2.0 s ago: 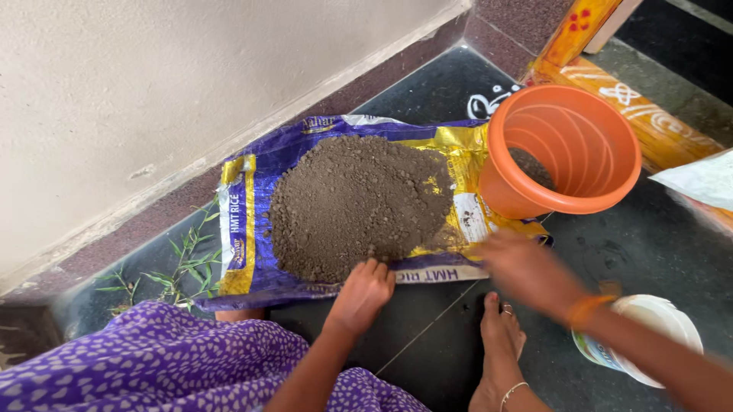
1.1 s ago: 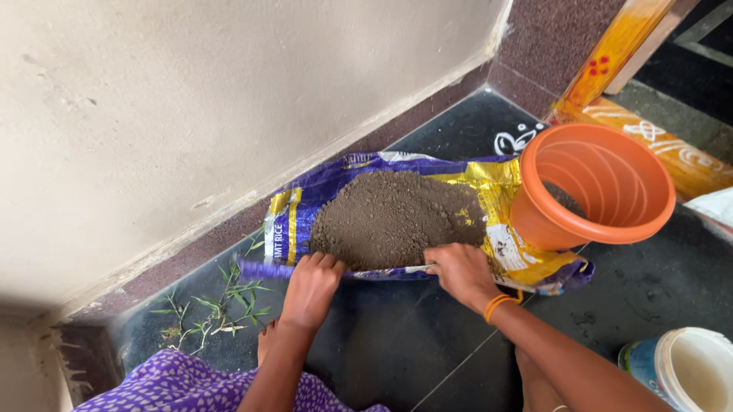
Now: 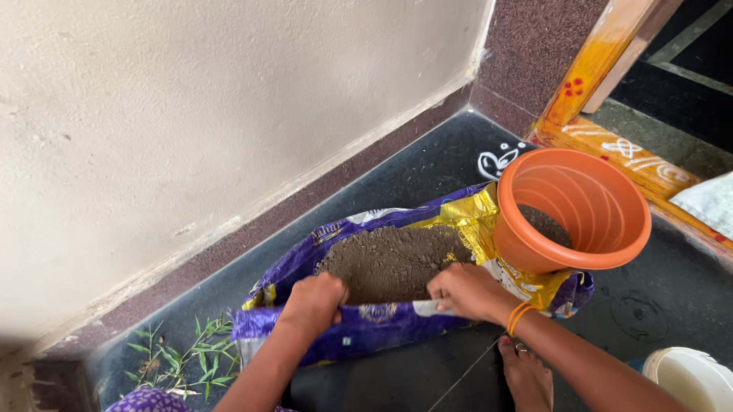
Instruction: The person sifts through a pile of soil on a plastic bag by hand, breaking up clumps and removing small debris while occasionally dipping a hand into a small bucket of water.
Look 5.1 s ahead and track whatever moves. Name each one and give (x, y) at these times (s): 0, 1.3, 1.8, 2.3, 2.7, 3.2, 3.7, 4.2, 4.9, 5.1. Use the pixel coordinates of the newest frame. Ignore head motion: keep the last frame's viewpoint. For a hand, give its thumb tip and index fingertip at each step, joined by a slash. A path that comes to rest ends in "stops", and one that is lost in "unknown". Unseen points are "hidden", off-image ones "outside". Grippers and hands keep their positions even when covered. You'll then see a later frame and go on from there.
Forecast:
purple and yellow plastic rice bag: (407, 280) (398, 308) stops
pile of dark brown soil: (392, 265) (377, 294) (374, 287) (374, 289) (382, 291) (381, 309) (377, 311) (370, 314) stops
left hand: (334, 317)/(333, 311) (342, 315)/(345, 313) (332, 277)/(316, 261) (349, 274)/(333, 274) (369, 275)/(357, 275) (372, 276)/(367, 262) (360, 269)/(377, 273) (351, 274)/(369, 268) (368, 284)/(376, 270) (368, 289)/(375, 272)
right hand: (438, 309)/(440, 304) (417, 310)/(391, 304) (426, 259)/(426, 249) (400, 260)/(402, 256) (403, 263)/(387, 265) (404, 257)/(390, 256) (401, 255)/(382, 251) (378, 282)/(365, 270) (369, 274)/(370, 280) (367, 283)/(376, 283)

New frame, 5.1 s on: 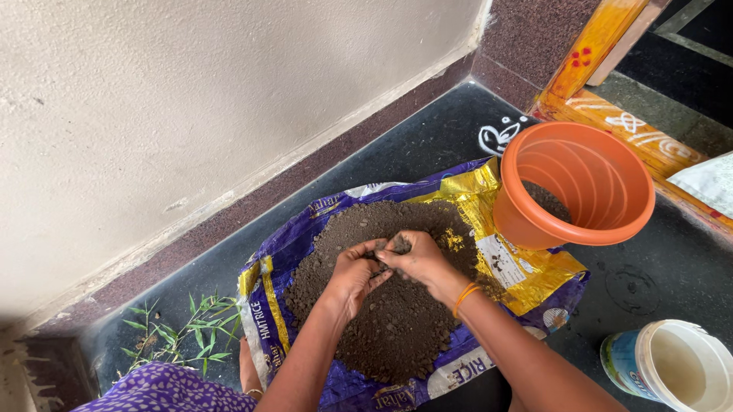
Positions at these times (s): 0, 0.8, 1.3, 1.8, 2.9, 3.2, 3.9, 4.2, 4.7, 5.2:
left hand: (381, 263)/(387, 246) (373, 248)/(379, 249) (380, 250)/(382, 256) (383, 254)/(384, 250) (380, 265)/(386, 250) (384, 257)/(386, 254) (377, 254)/(382, 254) (379, 261)/(385, 261) (364, 251)/(382, 248) (388, 260)/(396, 244)
right hand: (379, 257)/(388, 257) (387, 245)/(385, 252) (385, 239)/(385, 254) (389, 247)/(390, 255) (397, 264)/(389, 251) (394, 257)/(391, 255) (397, 254)/(396, 261) (399, 245)/(393, 255) (406, 248)/(389, 246) (412, 240)/(397, 249)

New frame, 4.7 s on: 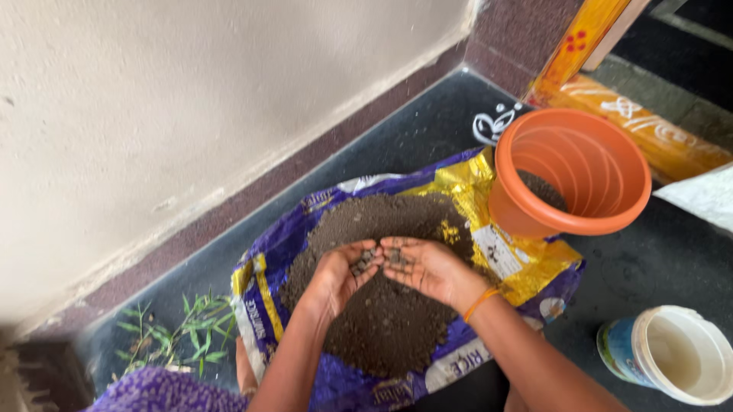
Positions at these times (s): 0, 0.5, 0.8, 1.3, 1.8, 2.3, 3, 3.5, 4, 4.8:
pile of dark brown soil: (378, 280) (382, 282) (384, 281) (383, 279) (377, 279) (377, 279) (377, 262) (372, 257) (377, 270) (376, 292)
left hand: (356, 250)/(375, 246) (381, 258)/(389, 241) (383, 263)/(392, 234) (377, 227)/(397, 221) (374, 231)/(388, 224) (336, 249)/(341, 238) (379, 319)/(335, 256) (361, 306)/(339, 257) (336, 286)/(334, 259) (367, 241)/(369, 227)
right hand: (400, 244)/(383, 243) (406, 237)/(390, 246) (408, 237)/(394, 245) (407, 237)/(392, 250) (423, 205)/(428, 245) (395, 243)/(402, 252) (396, 329)/(405, 249) (387, 293)/(392, 254) (408, 261)/(417, 247) (394, 233)/(386, 228)

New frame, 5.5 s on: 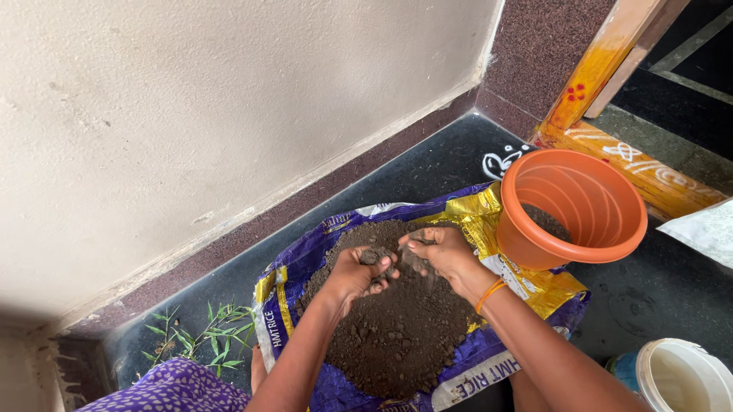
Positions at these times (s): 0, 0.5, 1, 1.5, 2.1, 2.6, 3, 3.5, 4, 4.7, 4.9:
pile of dark brown soil: (389, 303) (389, 304) (400, 317) (400, 316) (396, 316) (393, 311) (396, 307) (397, 304) (397, 293) (394, 282) (389, 286)
left hand: (392, 259)/(395, 260) (393, 268)/(394, 270) (408, 251)/(405, 250) (392, 253)/(394, 277) (399, 259)/(389, 286) (398, 272)/(405, 270) (387, 269)/(396, 257) (383, 257)/(392, 256) (377, 249)/(382, 264) (357, 265)/(363, 259) (354, 271)/(360, 264)
right hand: (409, 244)/(403, 245) (378, 262)/(383, 253) (404, 229)/(396, 225) (418, 228)/(410, 230) (412, 239)/(412, 242) (415, 250)/(410, 241) (407, 235)/(421, 253) (417, 246)/(418, 244) (420, 312)/(418, 267) (392, 352)/(381, 348) (399, 323)/(376, 309)

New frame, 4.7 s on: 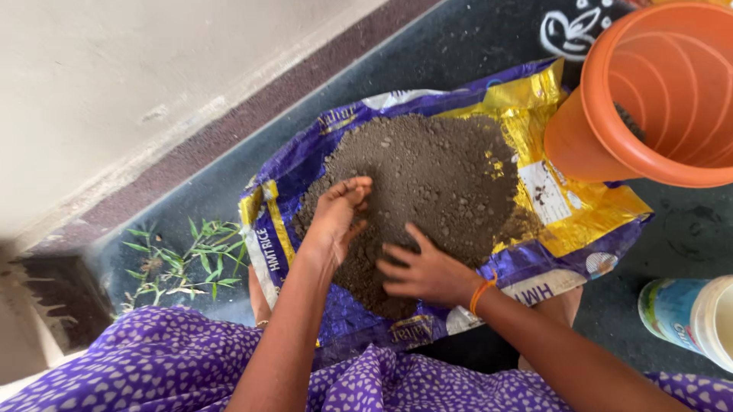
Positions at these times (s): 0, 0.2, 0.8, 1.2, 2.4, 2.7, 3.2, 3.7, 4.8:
pile of dark brown soil: (407, 208) (401, 214) (400, 213) (397, 217) (436, 226) (432, 226) (430, 227) (420, 236) (404, 209)
left hand: (361, 190)/(369, 182) (358, 196)/(365, 187) (381, 224)/(324, 198) (382, 213)/(332, 200) (420, 183)/(439, 178) (432, 167)/(444, 179) (423, 175)/(434, 175) (415, 185)/(434, 193) (364, 192)/(341, 171)
right hand: (403, 289)/(389, 284) (412, 258)/(384, 242) (486, 181)/(489, 168) (448, 190)/(451, 180) (449, 194)/(441, 178) (451, 189)/(428, 182) (445, 187)/(421, 175) (440, 191)/(409, 186) (487, 123)/(479, 121)

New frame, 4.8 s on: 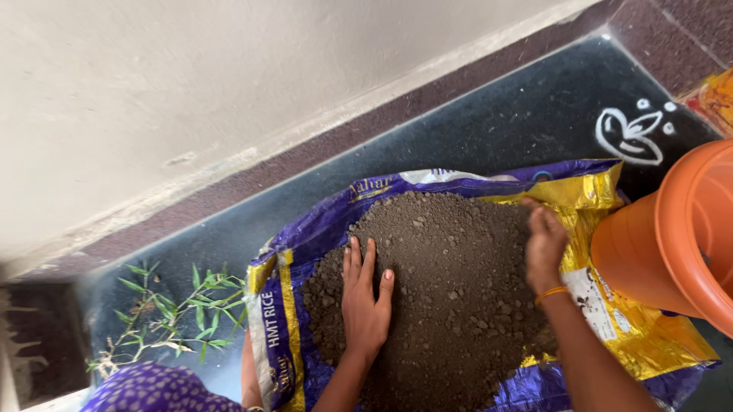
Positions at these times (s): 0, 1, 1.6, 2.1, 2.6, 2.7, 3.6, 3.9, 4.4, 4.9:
pile of dark brown soil: (429, 292) (425, 307) (457, 351) (470, 357) (455, 351) (452, 344) (466, 337) (432, 331) (443, 292) (433, 309)
left hand: (390, 269)/(369, 239) (367, 262)/(356, 262) (445, 274)/(464, 278) (451, 271)/(466, 285) (443, 274)/(465, 288) (447, 280)/(466, 292) (429, 235)/(445, 232) (398, 236)/(416, 235) (357, 217)/(364, 214) (366, 253)/(365, 247)
right hand: (532, 212)/(523, 207) (444, 258)/(411, 261) (478, 297)/(467, 278) (486, 293)/(467, 278) (477, 289)/(449, 262) (484, 280)/(455, 266) (461, 293)/(443, 266) (458, 288)/(451, 277) (346, 356)/(337, 337) (471, 299)/(469, 289)

